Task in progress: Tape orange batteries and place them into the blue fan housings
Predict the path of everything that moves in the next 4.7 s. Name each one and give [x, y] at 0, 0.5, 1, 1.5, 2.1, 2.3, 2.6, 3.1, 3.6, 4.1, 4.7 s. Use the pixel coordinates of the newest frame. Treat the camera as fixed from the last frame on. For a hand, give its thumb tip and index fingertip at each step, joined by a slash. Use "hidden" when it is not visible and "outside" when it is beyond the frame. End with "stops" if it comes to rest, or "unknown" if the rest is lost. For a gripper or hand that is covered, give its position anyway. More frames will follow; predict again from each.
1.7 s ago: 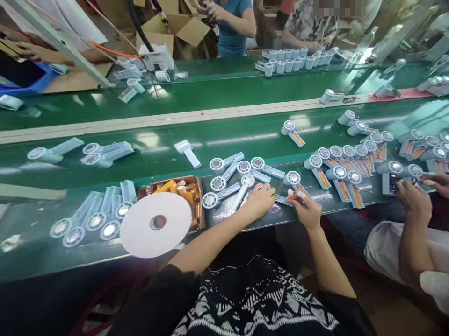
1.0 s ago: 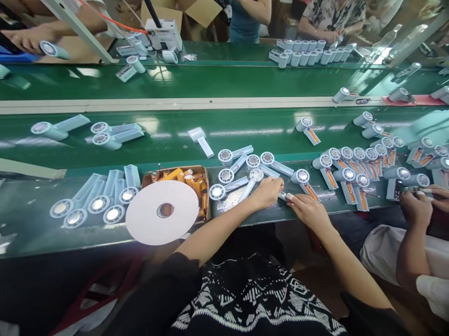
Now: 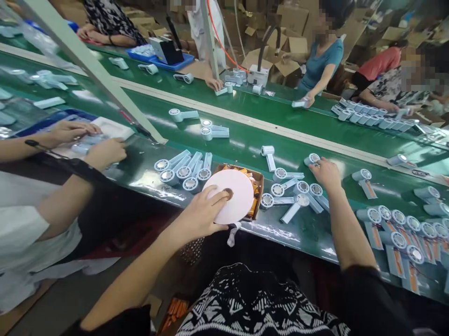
white tape roll: [228, 195] [184, 184] [209, 191] [228, 192] [220, 192] [218, 191] [215, 192] [223, 191] [228, 186] [250, 204] [235, 183]
light blue fan housing: [314, 161] [327, 170] stops
light blue fan housing: [269, 157] [269, 157] [269, 157] [269, 157] [269, 157] [269, 157] [269, 157] [269, 157] [269, 157] [269, 157] [309, 164]
orange battery: [337, 202] [332, 175] stops
orange battery: hidden hidden hidden hidden hidden [245, 180] [257, 182] [268, 191] [262, 190] [325, 167] [370, 230]
left hand: [226, 222]/[232, 199] [206, 204]/[191, 187] [218, 214]/[211, 195] [223, 215]/[228, 198] [221, 215]/[220, 198] [220, 215]/[219, 198] [214, 214]/[217, 199] [220, 214]/[225, 199] [223, 208]/[232, 194] [250, 222]/[247, 202] [290, 168]/[301, 168]
right hand: [303, 163]/[305, 163] [227, 238]/[231, 234] [256, 188]/[257, 186] [251, 192]/[251, 193] [249, 193]/[244, 190] [246, 182]/[242, 177] [255, 184]/[258, 170] [263, 194]/[273, 193] [256, 199]/[259, 193] [322, 170]/[324, 165] [367, 229]/[376, 227]

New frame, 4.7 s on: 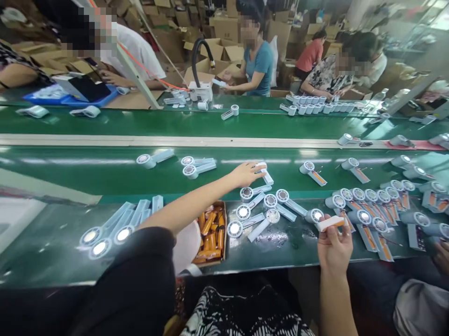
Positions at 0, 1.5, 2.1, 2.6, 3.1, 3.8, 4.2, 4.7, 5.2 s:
white tape roll: [184, 245] [184, 245] [184, 245] [168, 241] [113, 256] [148, 247] [158, 241] [185, 249] [215, 237]
light blue fan housing: [265, 173] [261, 173] [261, 173] [293, 173] stops
orange battery: [333, 224] [266, 173] [282, 174] [301, 175] stops
orange battery: hidden hidden hidden hidden hidden [185, 231] [186, 237] [211, 217] [255, 218]
left hand: [250, 182]/[261, 177] [263, 176]/[261, 172] [268, 172]/[265, 167] [171, 270]/[176, 236] [152, 270]/[132, 259] [154, 268]/[158, 250] [162, 264]/[169, 241] [213, 258]/[193, 240] [234, 260]/[225, 237]
right hand: [329, 225]/[337, 218] [271, 176]/[269, 176] [266, 179]/[265, 178] [248, 200]/[248, 199] [180, 320]/[201, 313] [197, 228]/[203, 213] [195, 233]/[199, 219] [218, 213]/[227, 201] [256, 213]/[262, 201]

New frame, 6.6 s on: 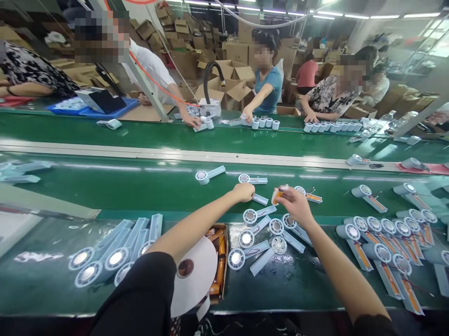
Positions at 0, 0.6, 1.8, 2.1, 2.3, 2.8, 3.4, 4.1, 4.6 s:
white tape roll: [188, 271] [188, 271] [166, 275] [144, 269] [124, 269] [159, 268] [183, 268] [180, 245] [207, 269]
light blue fan housing: [255, 197] [261, 200] [296, 196] stops
orange battery: [277, 196] [263, 200] [234, 223] stops
orange battery: hidden hidden hidden hidden [190, 291] [212, 255] [214, 251] [221, 236] [289, 193]
left hand: [253, 200]/[251, 195] [259, 200]/[258, 196] [168, 310]/[169, 277] [143, 300]/[130, 279] [143, 292]/[117, 277] [157, 294]/[152, 279] [169, 295]/[178, 275] [171, 274]/[180, 255] [208, 305]/[206, 275]
right hand: [278, 199]/[278, 192] [267, 200]/[264, 195] [211, 289]/[216, 277] outside [199, 304]/[201, 300] [207, 264]/[221, 245] [208, 260]/[216, 249] [215, 246]/[219, 231] [263, 209]/[272, 196]

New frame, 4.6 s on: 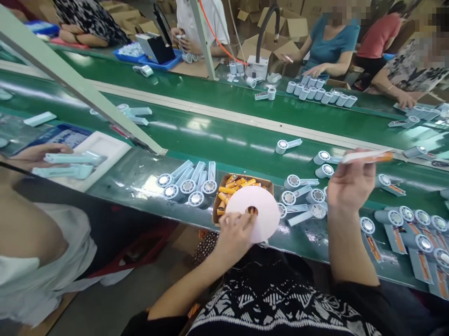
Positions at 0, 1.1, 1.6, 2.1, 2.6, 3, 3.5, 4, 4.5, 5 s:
light blue fan housing: [328, 159] [328, 159] [347, 162] [300, 161] [282, 162] [268, 162] [274, 162] [275, 163] [284, 167] [291, 165]
orange battery: [370, 158] [328, 243] [414, 208] [421, 183] [287, 159] [278, 161] [282, 163] [281, 165] [288, 169] [300, 169]
left hand: [254, 237]/[257, 216] [293, 224]/[290, 229] [346, 168]/[344, 165] [289, 162]/[291, 162] unknown
right hand: [333, 169]/[341, 161] [285, 241]/[284, 239] [335, 247]/[325, 218] [345, 210]/[345, 201] [281, 164]/[280, 156] [279, 166]/[276, 163] [283, 166]/[278, 162] [278, 169]/[276, 167] [287, 168]/[290, 166] [290, 202]/[294, 209]

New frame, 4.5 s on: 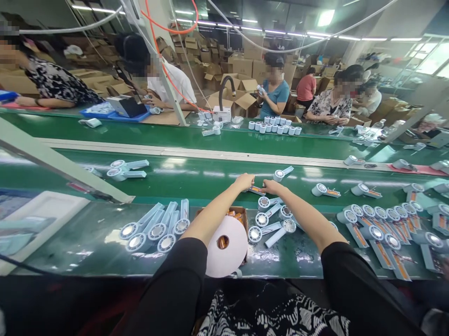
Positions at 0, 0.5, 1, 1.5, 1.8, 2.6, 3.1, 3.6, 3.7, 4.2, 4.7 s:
white tape roll: [223, 245] [222, 241] [200, 242] [175, 228] [183, 230] [198, 233] [201, 234] [204, 233] [201, 233] [191, 227] [182, 230]
light blue fan housing: [253, 189] [242, 187] stops
orange battery: [256, 189] [247, 189] stops
left hand: [256, 184]/[254, 180] [224, 274]/[235, 239] [201, 259]/[200, 246] [195, 247]/[175, 232] [201, 249]/[184, 235] [200, 252]/[199, 241] [200, 253]/[203, 242] [208, 253]/[206, 240] [209, 253]/[203, 238] [206, 251]/[190, 231] [201, 251]/[182, 232]
right hand: [260, 189]/[262, 186] [261, 220]/[268, 226] [228, 284]/[229, 274] [214, 256]/[214, 248] [207, 244]/[208, 241] [221, 230]/[220, 232] [227, 231]/[228, 234] [232, 228]/[234, 232] [234, 236]/[237, 240] [241, 300]/[243, 302] [219, 216]/[213, 213]

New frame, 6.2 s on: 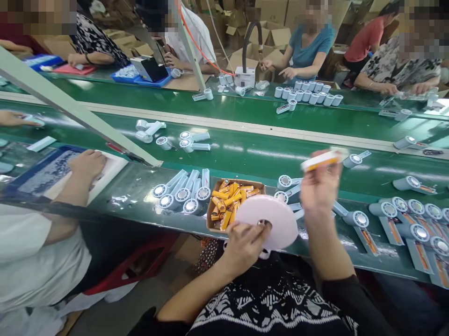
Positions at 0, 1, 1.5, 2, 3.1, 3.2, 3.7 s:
white tape roll: [266, 222] [245, 210] [236, 205] [236, 205] [231, 206] [226, 206] [201, 202]
light blue fan housing: [356, 160] [378, 152] [277, 164] hidden [273, 168] stops
orange battery: [322, 162] [377, 226] [339, 186] [273, 166] [279, 172] stops
left hand: [260, 236]/[261, 218] [372, 162]/[373, 155] [261, 158]/[261, 150] unknown
right hand: [324, 166]/[338, 156] [377, 227]/[392, 224] [330, 191]/[333, 182] [272, 169]/[271, 166] [260, 196]/[260, 196] [250, 229]/[251, 225] [235, 229]/[238, 226]

